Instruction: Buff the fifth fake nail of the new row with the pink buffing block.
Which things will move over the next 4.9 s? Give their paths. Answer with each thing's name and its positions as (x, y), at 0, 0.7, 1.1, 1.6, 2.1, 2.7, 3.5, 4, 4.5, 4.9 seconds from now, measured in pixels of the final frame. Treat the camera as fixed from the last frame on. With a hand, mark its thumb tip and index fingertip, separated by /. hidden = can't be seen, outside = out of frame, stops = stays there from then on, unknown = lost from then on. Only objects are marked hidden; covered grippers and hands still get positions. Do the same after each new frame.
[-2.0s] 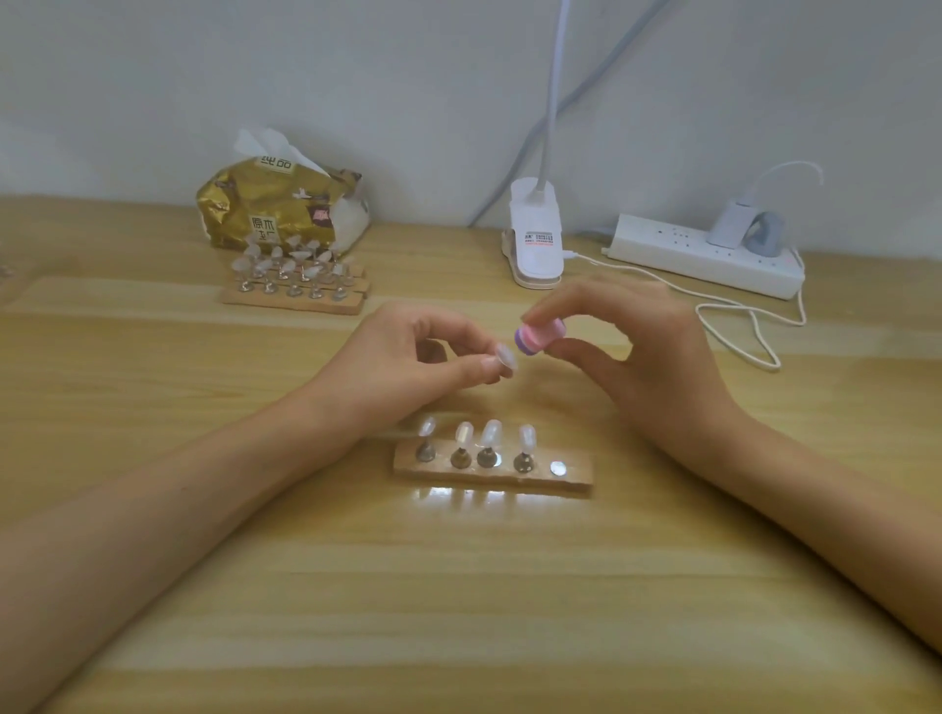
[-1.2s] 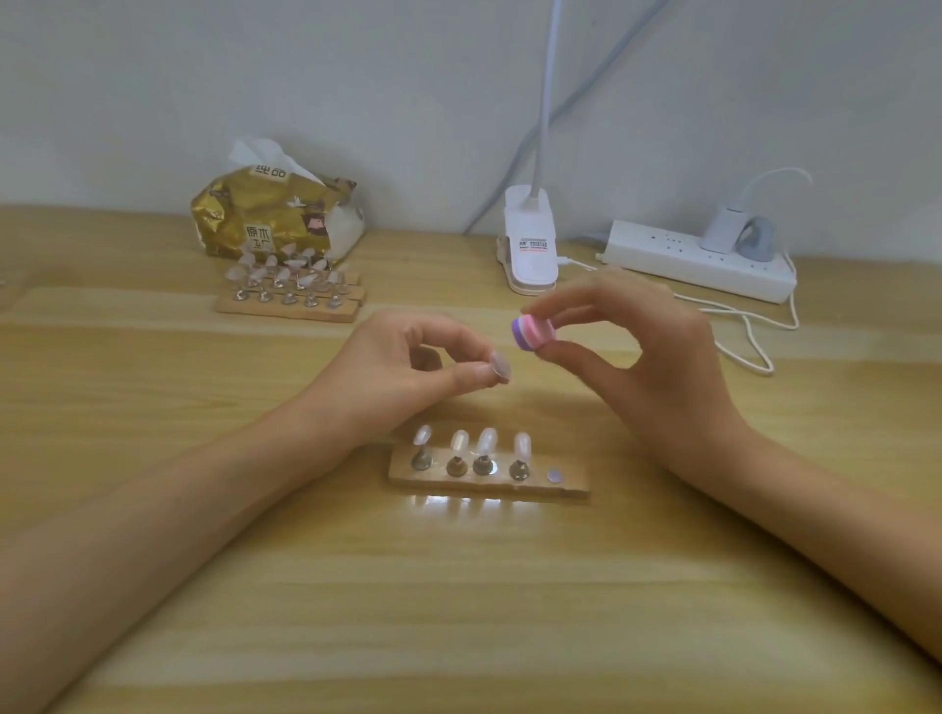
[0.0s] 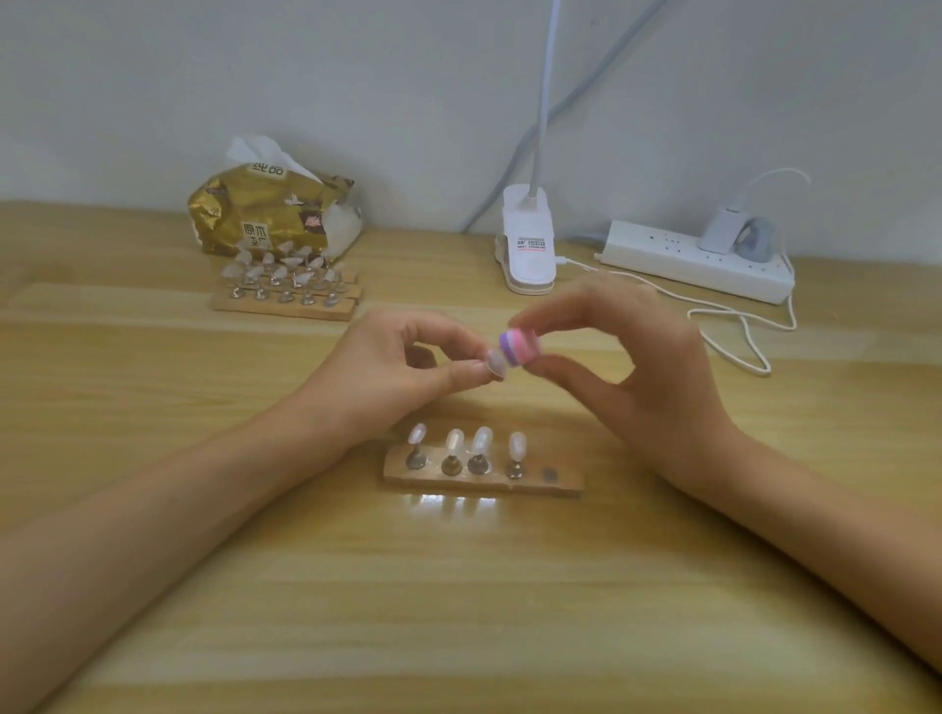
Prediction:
pink and purple buffing block: (518, 346) (510, 364) (508, 358) (490, 376) (499, 363) (499, 368) (532, 324) (531, 334) (512, 337) (504, 343)
fake nail on metal holder: (496, 362) (486, 370) hidden hidden hidden hidden (497, 357) (484, 336) (492, 347) (487, 350)
left hand: (507, 371)/(506, 374) (501, 375)/(501, 373) (509, 373)/(505, 372) (507, 370)/(505, 370) (507, 373)/(502, 376) (511, 369)/(509, 369) (505, 362)/(506, 364) (487, 346)/(486, 339) (489, 370)/(484, 356) (489, 370)/(488, 355)
right hand: (517, 357)/(520, 341) (517, 365)/(516, 351) (516, 360)/(514, 349) (508, 360)/(498, 350) (511, 361)/(503, 347) (517, 358)/(503, 338) (538, 336)/(535, 318) (534, 347)/(532, 321) (509, 351)/(520, 325) (510, 345)/(509, 324)

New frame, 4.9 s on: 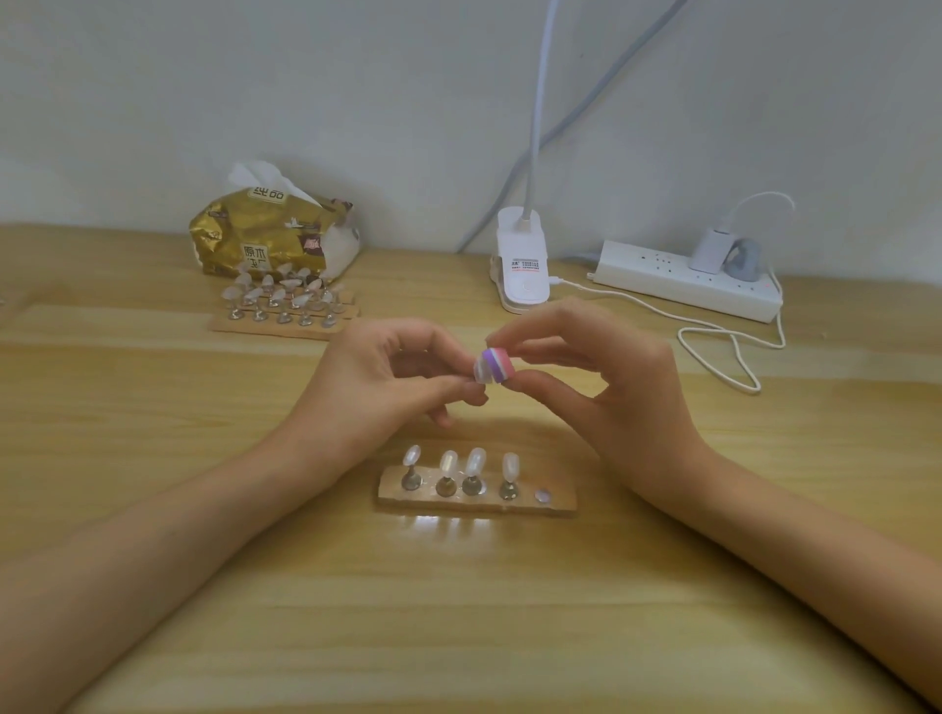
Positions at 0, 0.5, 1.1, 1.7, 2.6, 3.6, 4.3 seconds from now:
pink and purple buffing block: (497, 365) (500, 362) (495, 366) (493, 380) (516, 357) (521, 359) (524, 354)
right hand: (504, 367)/(502, 346) (507, 367)/(501, 350) (506, 368)/(495, 351) (501, 380)/(494, 360) (513, 370)/(518, 356) (518, 368)/(519, 349) (515, 363)/(531, 341)

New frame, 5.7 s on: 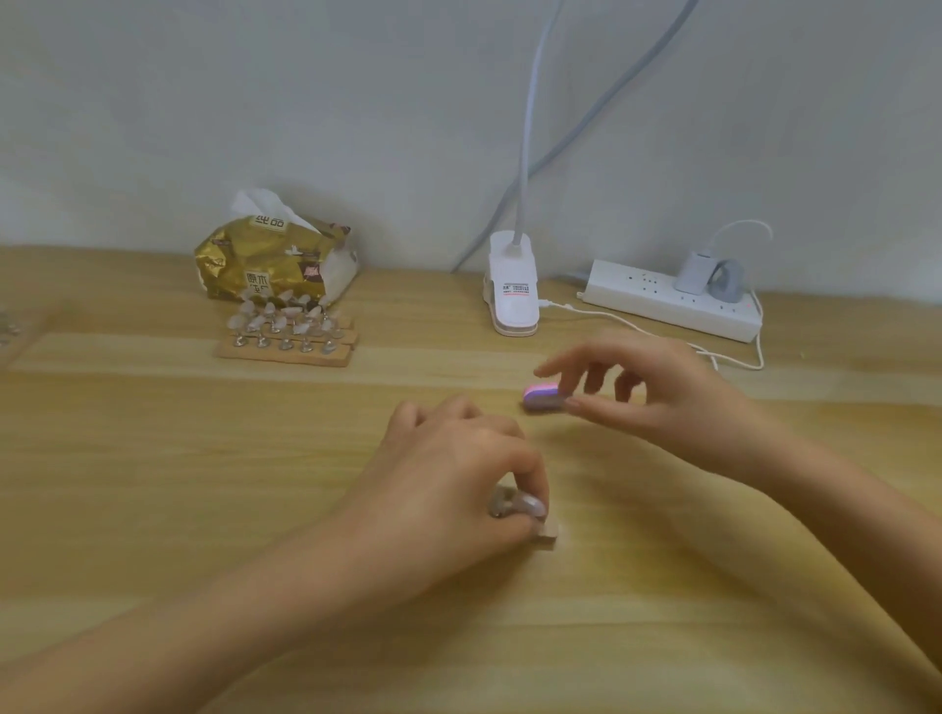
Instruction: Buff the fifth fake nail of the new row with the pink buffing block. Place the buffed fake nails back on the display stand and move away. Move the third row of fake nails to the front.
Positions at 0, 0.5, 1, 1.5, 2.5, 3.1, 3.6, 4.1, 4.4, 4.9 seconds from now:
pink and purple buffing block: (545, 397) (547, 396) (547, 396) (547, 396) (547, 396) (547, 396) (547, 396) (547, 396) (560, 414) (524, 356)
wooden stand with frosted fake nails: (508, 518) (483, 528) (921, 400) outside hidden hidden hidden hidden hidden hidden
fake nail on metal holder: (530, 506) (549, 514) hidden hidden hidden hidden hidden hidden hidden hidden
wooden stand with clear fake nails: (283, 352) (283, 352) (283, 352) (283, 352) (283, 352) (310, 388) (312, 388) (518, 474) stops
fake nail on metal holder: hidden hidden hidden hidden hidden (255, 370) (349, 407) (463, 451) (466, 458) (488, 365)
fake nail on metal holder: hidden hidden hidden hidden hidden (283, 373) (275, 365) (491, 452) (494, 462) (494, 462)
wooden stand with clear fake nails: (290, 334) (290, 334) (290, 334) (290, 334) (290, 334) (319, 366) (305, 339) stops
left hand: (563, 510)/(547, 494) (471, 557)/(481, 503) (772, 472)/(786, 419) (810, 419)/(814, 388) (226, 377)/(206, 337) (264, 394)/(252, 368) (263, 404)/(264, 373) (461, 483)/(460, 450) (466, 471)/(465, 458) (485, 381)/(490, 377)
right hand: (560, 401)/(539, 376) (554, 536)/(542, 518) (925, 430)/outside outside (418, 389)/(406, 361) (379, 395)/(387, 376) (343, 399)/(353, 369) (564, 381)/(543, 365) (567, 425)/(557, 411) (522, 365)/(520, 351)

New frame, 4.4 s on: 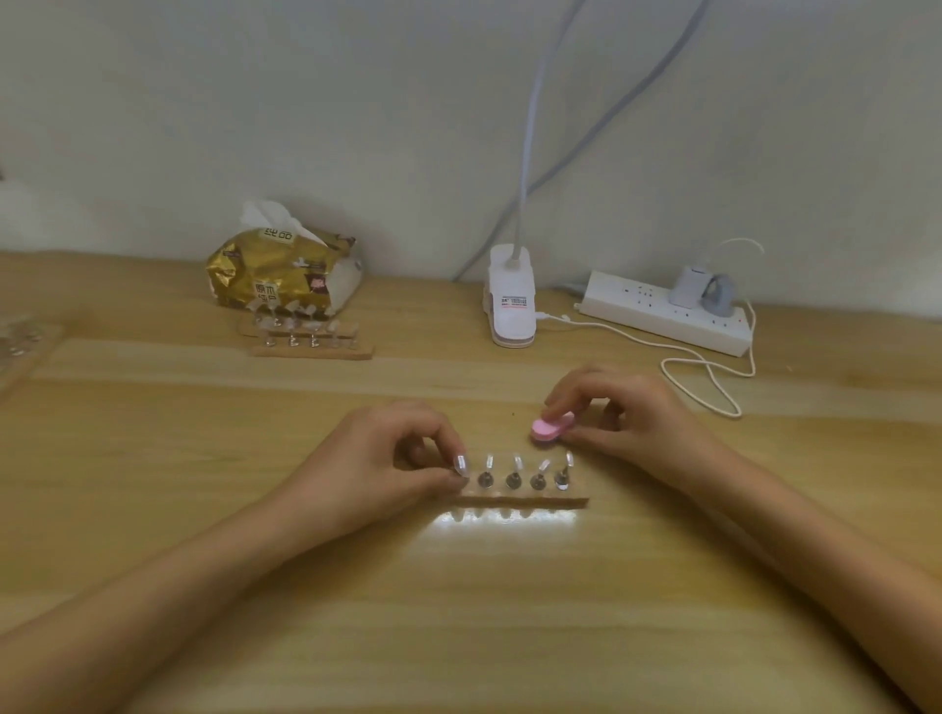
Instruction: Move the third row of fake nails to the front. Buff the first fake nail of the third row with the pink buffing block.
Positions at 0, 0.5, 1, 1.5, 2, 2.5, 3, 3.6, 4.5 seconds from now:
pink and purple buffing block: (552, 427) (519, 371) (501, 384) (497, 387) (497, 389) (491, 397) (497, 380) (493, 388) (493, 388)
fake nail on metal holder: (461, 470) (485, 380) hidden hidden hidden hidden hidden hidden hidden
left hand: (461, 481)/(460, 470) (482, 394)/(485, 391) (493, 404)/(481, 405) (494, 400)/(483, 402) (504, 400)/(489, 397) (499, 398)/(493, 392) (495, 395)/(493, 392) stops
right hand: (559, 437)/(549, 424) (517, 379)/(515, 366) (502, 395)/(497, 383) (501, 399)/(496, 383) (500, 397)/(495, 382) (499, 398)/(489, 380) stops

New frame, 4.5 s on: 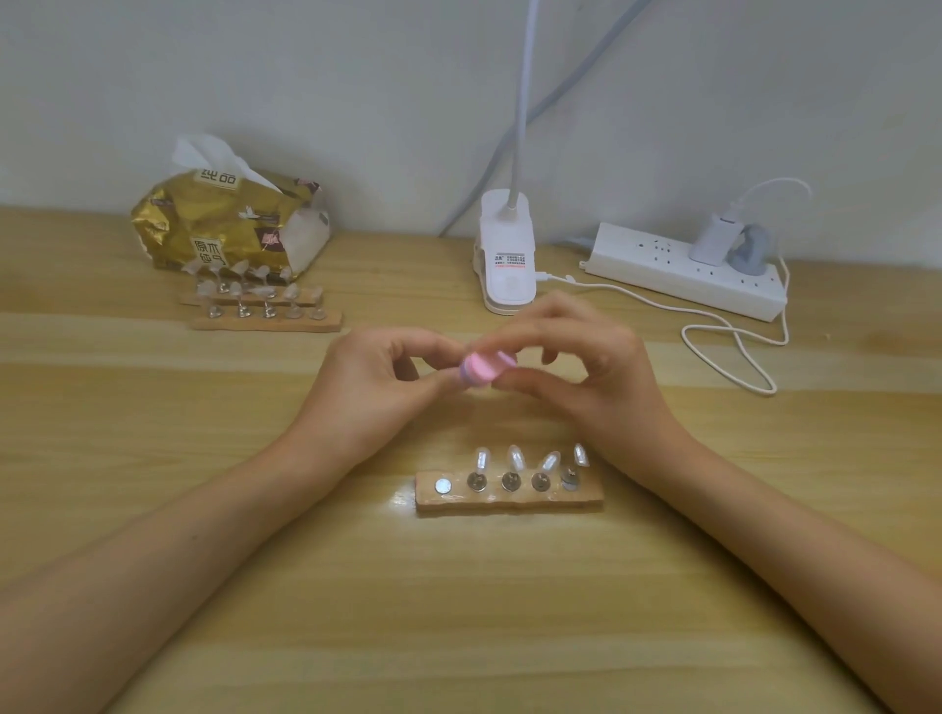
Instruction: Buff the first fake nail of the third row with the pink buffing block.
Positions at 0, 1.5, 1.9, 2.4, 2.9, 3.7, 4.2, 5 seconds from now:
pink and purple buffing block: (486, 367) (487, 373) (478, 384) (534, 310) (499, 354) (490, 355) (512, 328) (490, 370)
left hand: (488, 370)/(487, 363) (494, 373)/(480, 372) (501, 376)/(485, 372) (481, 368)/(476, 364) (491, 371)/(468, 376) stops
right hand: (494, 373)/(482, 349) (501, 366)/(486, 346) (493, 376)/(477, 352) (536, 326)/(535, 301) (501, 368)/(489, 342) (494, 369)/(479, 342) (512, 347)/(503, 321) (500, 374)/(488, 348)

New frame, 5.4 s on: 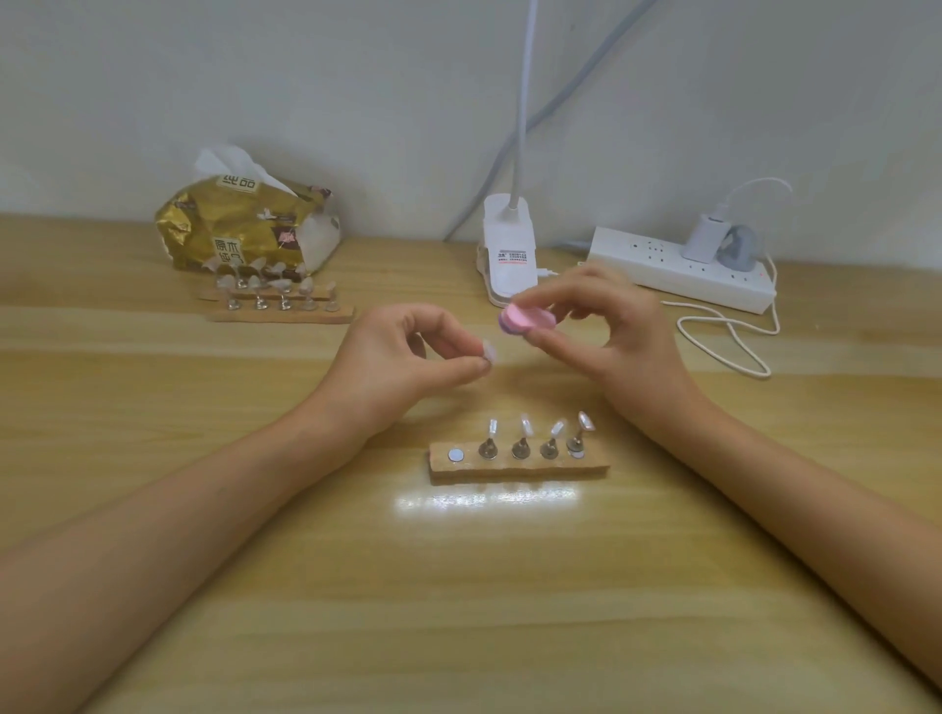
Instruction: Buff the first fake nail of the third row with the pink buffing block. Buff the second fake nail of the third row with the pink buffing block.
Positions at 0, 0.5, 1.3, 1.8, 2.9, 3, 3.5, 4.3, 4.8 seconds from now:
pink and purple buffing block: (525, 318) (515, 332) (554, 309) (536, 350) (535, 352) (536, 342) (500, 341) (502, 340) (505, 332)
wooden stand with clear fake nails: (520, 458) (520, 458) (520, 458) (523, 453) (500, 461) stops
fake nail on metal holder: (487, 353) (487, 351) (439, 413) (460, 430) (432, 437) stops
fake nail on metal holder: (490, 439) (490, 439) (490, 439) (490, 439) (476, 446) (469, 389) (486, 353) stops
left hand: (492, 366)/(479, 358) (496, 366)/(486, 354) (465, 434)/(461, 424) (459, 447)/(476, 431) (477, 450)/(475, 448) (484, 400)/(476, 396) (488, 367)/(485, 362) (491, 362)/(482, 361) (499, 362)/(486, 360)
right hand: (521, 334)/(514, 309) (517, 341)/(512, 322) (556, 324)/(549, 303) (534, 364)/(528, 348) (531, 360)/(524, 347) (530, 345)/(531, 336) (506, 351)/(507, 339) (511, 346)/(509, 334) (508, 342)/(496, 323)

